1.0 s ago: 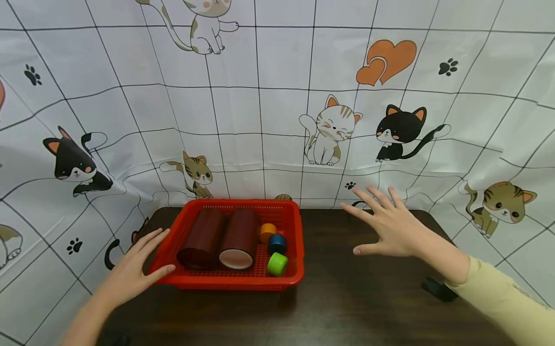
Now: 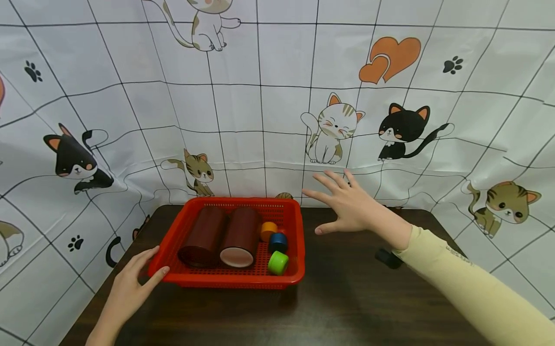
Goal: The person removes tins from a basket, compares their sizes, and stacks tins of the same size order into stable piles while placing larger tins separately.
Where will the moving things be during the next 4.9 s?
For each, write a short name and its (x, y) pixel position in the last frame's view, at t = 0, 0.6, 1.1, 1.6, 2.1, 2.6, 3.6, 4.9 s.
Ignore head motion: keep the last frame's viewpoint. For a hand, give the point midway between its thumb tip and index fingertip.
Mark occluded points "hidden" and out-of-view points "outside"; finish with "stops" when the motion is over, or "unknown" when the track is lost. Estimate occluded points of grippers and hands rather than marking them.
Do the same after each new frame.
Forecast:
small orange tin: (269, 231) (269, 231) (269, 231) (269, 231) (269, 231) (269, 231) (267, 230) (272, 215)
right hand: (306, 210) (285, 202) (273, 198) (265, 196) (263, 204) (263, 211) (263, 227) (267, 211)

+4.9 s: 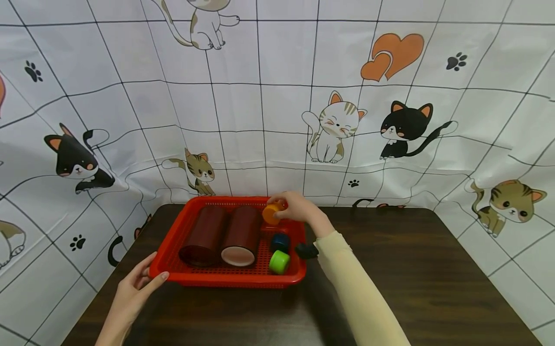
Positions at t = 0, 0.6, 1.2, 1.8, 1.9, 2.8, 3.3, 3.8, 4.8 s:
small orange tin: (272, 214) (281, 205) (292, 199) (304, 199) (307, 200) (323, 209) (327, 217) (329, 238) (328, 261)
right hand: (268, 210) (276, 199) (289, 198) (298, 199) (301, 200) (317, 208) (321, 216) (324, 237) (323, 258)

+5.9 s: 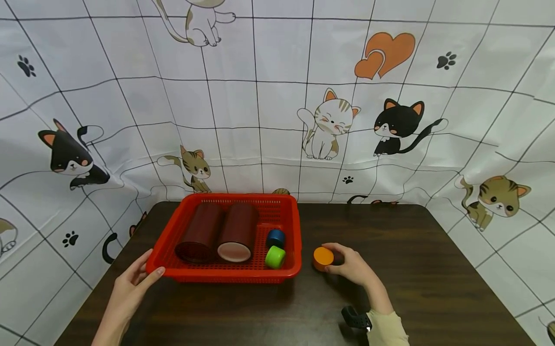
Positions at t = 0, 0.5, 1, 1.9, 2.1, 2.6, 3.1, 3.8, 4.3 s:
right hand: (319, 256) (319, 255) (321, 246) (298, 209) (291, 206) (276, 207) (265, 215) (260, 227) (265, 233)

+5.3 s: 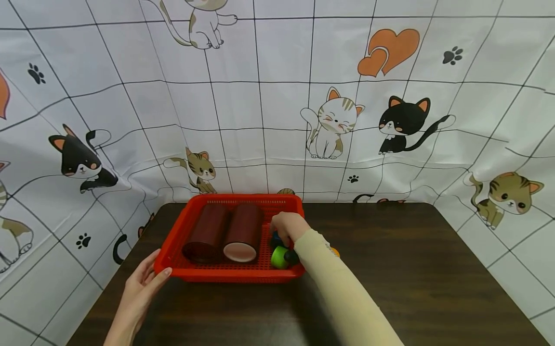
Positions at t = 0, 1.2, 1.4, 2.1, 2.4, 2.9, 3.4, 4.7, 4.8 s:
small blue tin: (277, 238) (272, 220) (274, 217) (295, 212) (310, 211) (324, 221) (337, 224) (332, 243) (332, 244)
right hand: (277, 238) (267, 217) (270, 215) (291, 210) (307, 211) (320, 221) (332, 222) (327, 239) (326, 240)

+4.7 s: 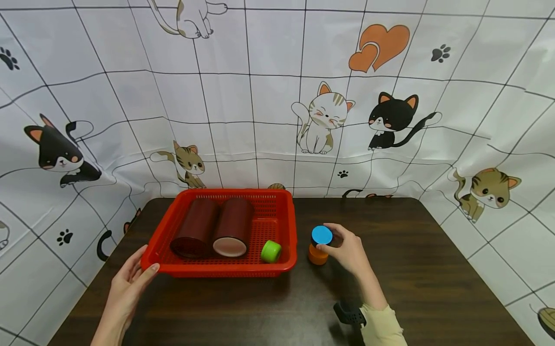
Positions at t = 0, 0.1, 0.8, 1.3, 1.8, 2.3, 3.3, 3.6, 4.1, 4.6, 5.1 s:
right hand: (317, 234) (316, 234) (317, 239) (317, 240) (316, 240) (317, 240) (317, 241) (317, 241) (318, 241) (317, 237) (305, 217)

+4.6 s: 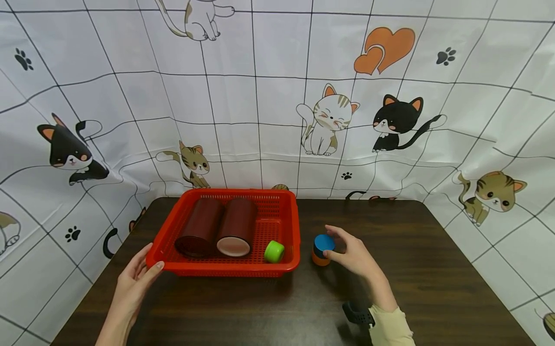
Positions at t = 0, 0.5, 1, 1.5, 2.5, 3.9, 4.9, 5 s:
right hand: (321, 238) (309, 218) (284, 199) (264, 199) (259, 229) (261, 246) stops

